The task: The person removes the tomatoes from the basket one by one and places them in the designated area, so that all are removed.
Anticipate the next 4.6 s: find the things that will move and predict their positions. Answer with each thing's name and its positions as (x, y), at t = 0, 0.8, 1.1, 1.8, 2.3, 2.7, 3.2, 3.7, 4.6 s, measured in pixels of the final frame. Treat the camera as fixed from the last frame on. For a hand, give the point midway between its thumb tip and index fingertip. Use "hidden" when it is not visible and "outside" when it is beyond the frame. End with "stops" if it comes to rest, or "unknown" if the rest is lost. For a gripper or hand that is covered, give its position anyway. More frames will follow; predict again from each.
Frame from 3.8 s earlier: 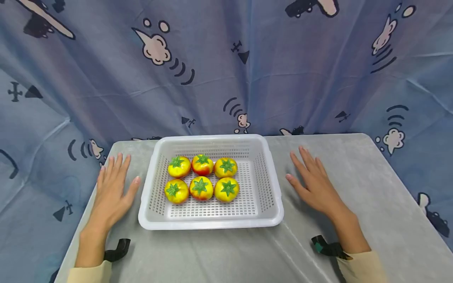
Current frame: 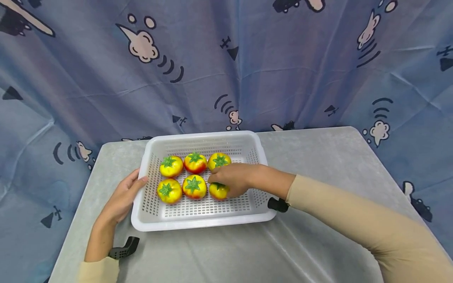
yellow-red tomato with green stem: (219, 189) (221, 182) (222, 183) (229, 176) (246, 162) (258, 158) (273, 153) (281, 152) (279, 156)
right hand: (223, 191) (225, 185) (225, 186) (233, 178) (249, 164) (262, 161) (278, 153) (286, 151) (283, 155)

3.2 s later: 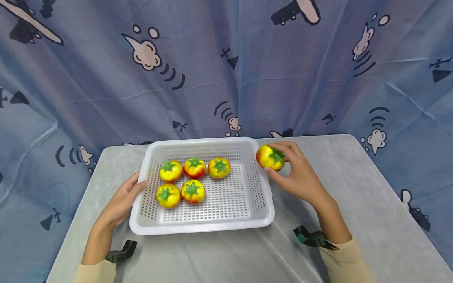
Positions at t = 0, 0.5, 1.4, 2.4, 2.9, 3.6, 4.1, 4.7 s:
yellow-red tomato with green stem: (270, 158) (279, 157) (277, 161) stops
right hand: (275, 159) (283, 157) (281, 160) (281, 165) (282, 166) (283, 166) (284, 163) (287, 159)

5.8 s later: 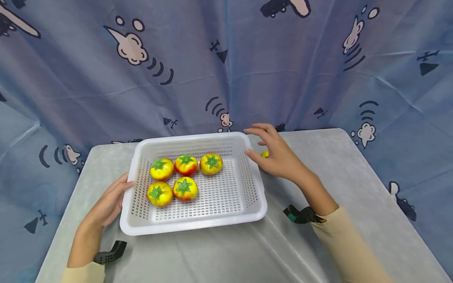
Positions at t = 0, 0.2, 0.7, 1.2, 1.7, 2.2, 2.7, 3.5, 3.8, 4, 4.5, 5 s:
right hand: (253, 142) (245, 144) (227, 149) (216, 157) (209, 163) (210, 164) (210, 167) (213, 169) (213, 168) (212, 168) (215, 168) (219, 169)

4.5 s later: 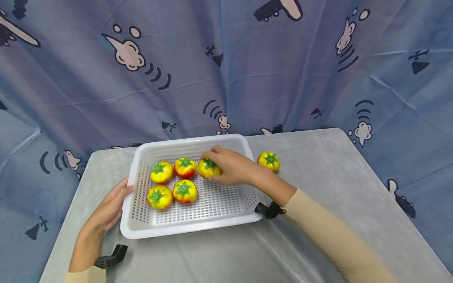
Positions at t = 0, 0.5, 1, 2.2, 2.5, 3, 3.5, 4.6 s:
yellow-red tomato with green stem: (210, 168) (215, 168) (226, 166) (253, 161) (258, 160) (265, 160) (276, 157) (290, 156)
right hand: (213, 170) (217, 170) (229, 168) (256, 162) (262, 162) (269, 162) (280, 158) (294, 155)

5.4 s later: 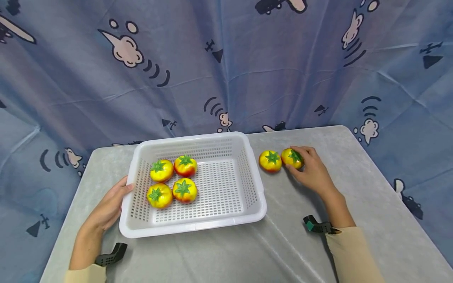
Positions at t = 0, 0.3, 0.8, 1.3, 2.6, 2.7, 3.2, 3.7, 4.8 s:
right hand: (297, 157) (296, 159) (295, 158) (296, 156) (290, 154) (288, 153) (275, 157) (257, 154) (214, 164)

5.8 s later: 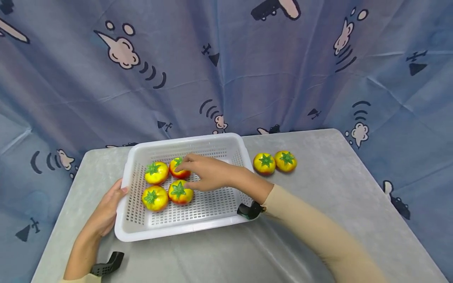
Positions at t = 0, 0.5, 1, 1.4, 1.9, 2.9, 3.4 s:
yellow-red tomato with green stem: (180, 193) (180, 193) (179, 193) (179, 194) (180, 195) (187, 190) (196, 183)
right hand: (188, 180) (180, 192) (181, 194) (180, 197) (183, 199) (191, 194) (198, 186)

